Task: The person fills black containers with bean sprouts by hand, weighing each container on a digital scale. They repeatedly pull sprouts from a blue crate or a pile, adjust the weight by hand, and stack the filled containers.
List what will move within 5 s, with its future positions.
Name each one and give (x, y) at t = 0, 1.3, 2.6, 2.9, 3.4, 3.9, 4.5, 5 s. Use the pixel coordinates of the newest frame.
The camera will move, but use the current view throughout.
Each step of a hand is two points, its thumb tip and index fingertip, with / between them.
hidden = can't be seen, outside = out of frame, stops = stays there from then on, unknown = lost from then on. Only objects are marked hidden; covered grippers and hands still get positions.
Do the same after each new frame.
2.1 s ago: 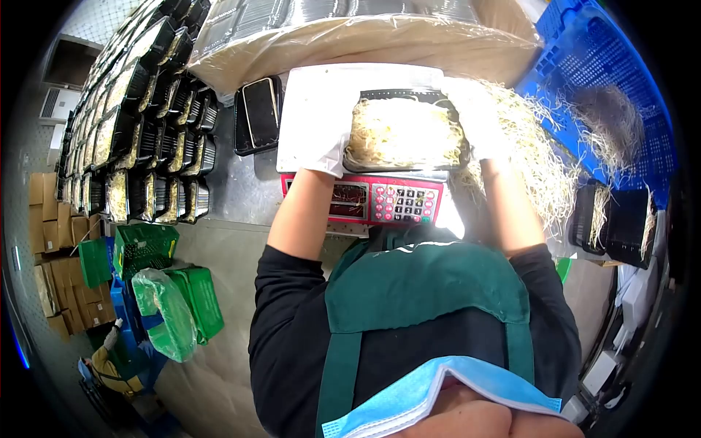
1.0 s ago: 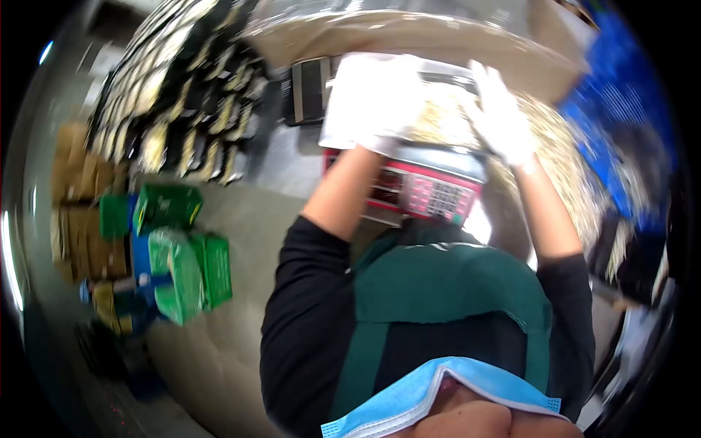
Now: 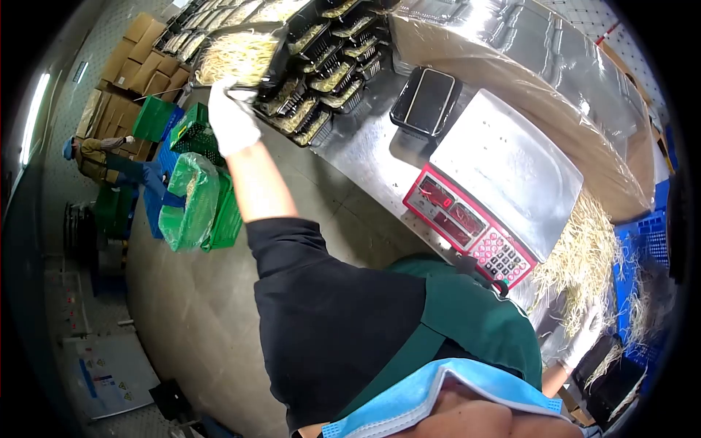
black plastic sprout container: hidden (556, 225) (551, 204) stops
bunch of bean sprouts: hidden hidden (620, 239) (581, 284) (574, 287) (588, 290) (568, 270) (572, 265)
left hand: (229, 76)/(231, 69) (572, 236)/(572, 220) (552, 298)/(550, 291) (576, 296)/(590, 276) (558, 288)/(574, 259) (574, 280)/(582, 273) (569, 259)/(579, 238) (558, 308)/(563, 301)
right hand: (594, 309)/(595, 297) (580, 335)/(612, 316) (617, 262)/(637, 230) (581, 281)/(588, 261) (586, 292)/(591, 272) (617, 305)/(626, 282) (554, 286)/(587, 253) (566, 287)/(594, 254)

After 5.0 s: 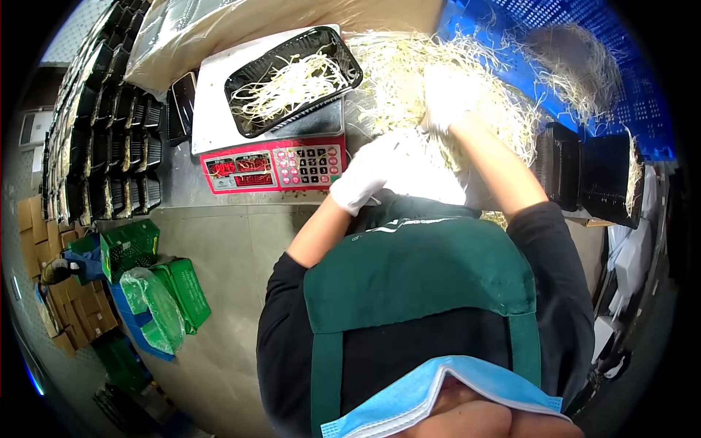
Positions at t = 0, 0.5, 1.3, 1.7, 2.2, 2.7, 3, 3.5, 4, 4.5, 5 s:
black plastic sprout container: (292, 82) (294, 83) (320, 75) (287, 91) (310, 91) (303, 94) (289, 98) (285, 98) (275, 94) (287, 92) (253, 110)
bunch of bean sprouts: (416, 101) (419, 101) (296, 72) (292, 90) (322, 83) (310, 89) (289, 98) (286, 98) (291, 89) (291, 93) (272, 107)
left hand: (410, 154)/(416, 143) (266, 108)/(223, 79) (307, 97)/(283, 66) (301, 96)/(258, 46) (328, 108)/(322, 75) (297, 124)/(287, 81) (182, 108)/(182, 90) (310, 115)/(301, 70) (298, 132)/(277, 66) (322, 124)/(307, 69) (277, 134)/(249, 75)
right hand: (426, 126)/(432, 71) (426, 128)/(438, 76) (275, 92)/(292, 54) (259, 101)/(229, 65) (352, 69)/(342, 39) (443, 122)/(446, 82) (451, 100)/(447, 79) (293, 97)/(288, 74) (339, 63)/(352, 24) (284, 96)/(292, 69) outside

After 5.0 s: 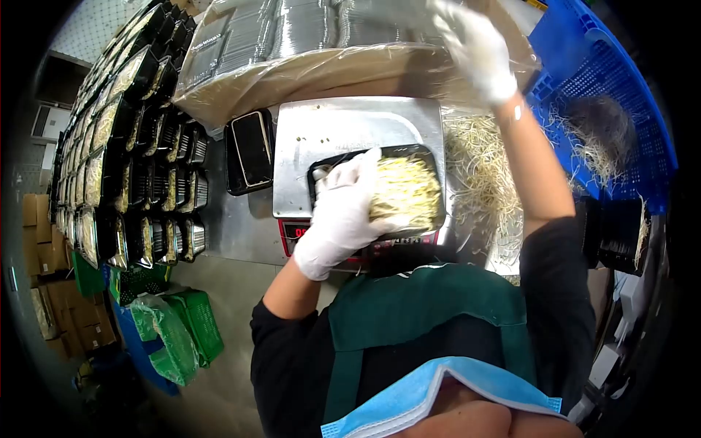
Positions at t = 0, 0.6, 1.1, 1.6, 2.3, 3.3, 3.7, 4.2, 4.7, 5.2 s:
black plastic sprout container: (377, 193) (397, 180) (397, 180) (404, 171) (387, 171) (393, 176) (228, 229) stops
clear plastic lid: hidden hidden (363, 218) (404, 168) (388, 170) (394, 174) (228, 227) stops
black plastic sprout container: hidden hidden hidden hidden hidden hidden hidden (573, 242) (502, 196) (377, 144)
bunch of bean sprouts: (394, 192) (390, 180) (390, 180) (404, 174) (387, 174) (391, 179) (228, 230) stops
bunch of bean sprouts: hidden hidden hidden hidden hidden hidden hidden hidden (575, 213) (507, 174)
left hand: (395, 220)/(371, 150) (286, 217)/(245, 190) (285, 221)/(308, 189) (351, 140)/(341, 122) (342, 142)/(338, 115) (403, 227)/(418, 213) (225, 247)/(231, 236) (249, 260)/(251, 250) (507, 204)/(495, 176) (499, 223)/(514, 187)
right hand: (439, 19)/(436, 9) (433, 2)/(435, 3) (424, 272)/(399, 223) (445, 131)/(442, 122) (407, 145)/(430, 104) (492, 193)/(488, 172) (546, 212)/(552, 198) (577, 239)/(581, 237) (536, 260)/(549, 227) (542, 193)/(546, 166)

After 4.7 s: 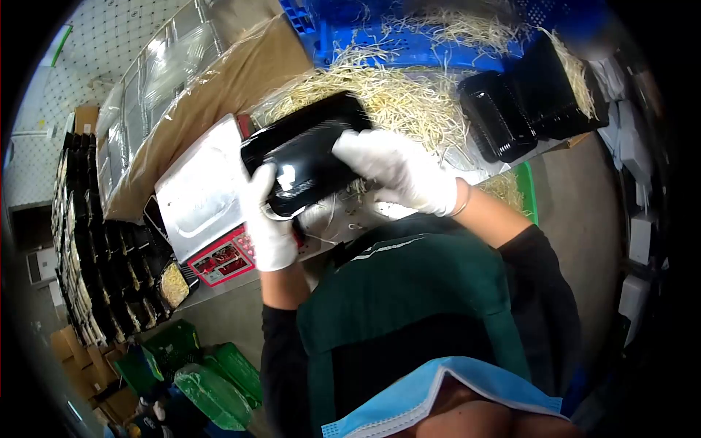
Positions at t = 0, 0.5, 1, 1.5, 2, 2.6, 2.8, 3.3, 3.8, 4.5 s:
black plastic sprout container: (308, 151) (191, 184) stops
bunch of bean sprouts: (394, 107) (347, 117) (332, 94) (344, 93) (375, 117) (386, 94) (362, 139) (360, 138) (347, 124) (357, 147)
left hand: (260, 170)/(258, 150) (314, 179)/(294, 140) (329, 108)/(302, 93) (326, 108)/(311, 89) (345, 143)/(337, 119) (351, 132)/(350, 111) (360, 188)/(374, 160) (359, 159)/(354, 132) (340, 134)/(329, 110) (339, 187)/(331, 151)
right hand: (373, 192)/(355, 149) (406, 107)/(394, 78) (347, 87)/(332, 50) (376, 96)/(347, 71) (412, 119)/(426, 70) (397, 93)/(390, 70) (368, 132)/(348, 96) (357, 136)/(351, 114) (352, 128)/(341, 113) (350, 160)/(346, 107)

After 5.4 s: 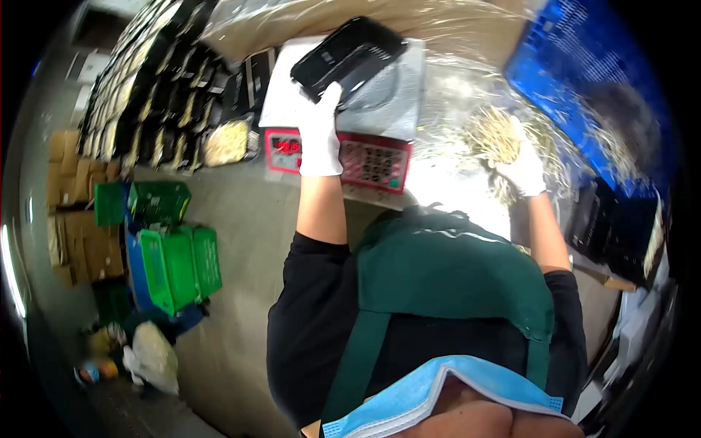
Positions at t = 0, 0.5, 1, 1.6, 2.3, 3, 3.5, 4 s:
black plastic sprout container: (347, 60) (454, 91) (388, 93) (402, 98) (385, 92) stops
bunch of bean sprouts: (493, 139) (458, 86) (390, 96) (412, 99) (403, 92) (380, 93) stops
loose greenish sprout scraps: (548, 148) (548, 148) (548, 148) (548, 148) (548, 148) (515, 138) (531, 151) (522, 162)
left hand: (333, 85)/(302, 62) (454, 115)/(446, 73) (399, 101)/(389, 72) (398, 113)/(384, 64) (451, 126)/(438, 54) (494, 113)/(480, 78) (515, 154)/(519, 140) (481, 183)/(492, 144)
right hand: (490, 160)/(513, 116) (456, 98)/(462, 57) (365, 115)/(348, 73) (490, 53)/(477, 38) (546, 194)/(580, 191) (523, 112)/(532, 98) (530, 165)/(532, 139) (510, 206)/(542, 166)

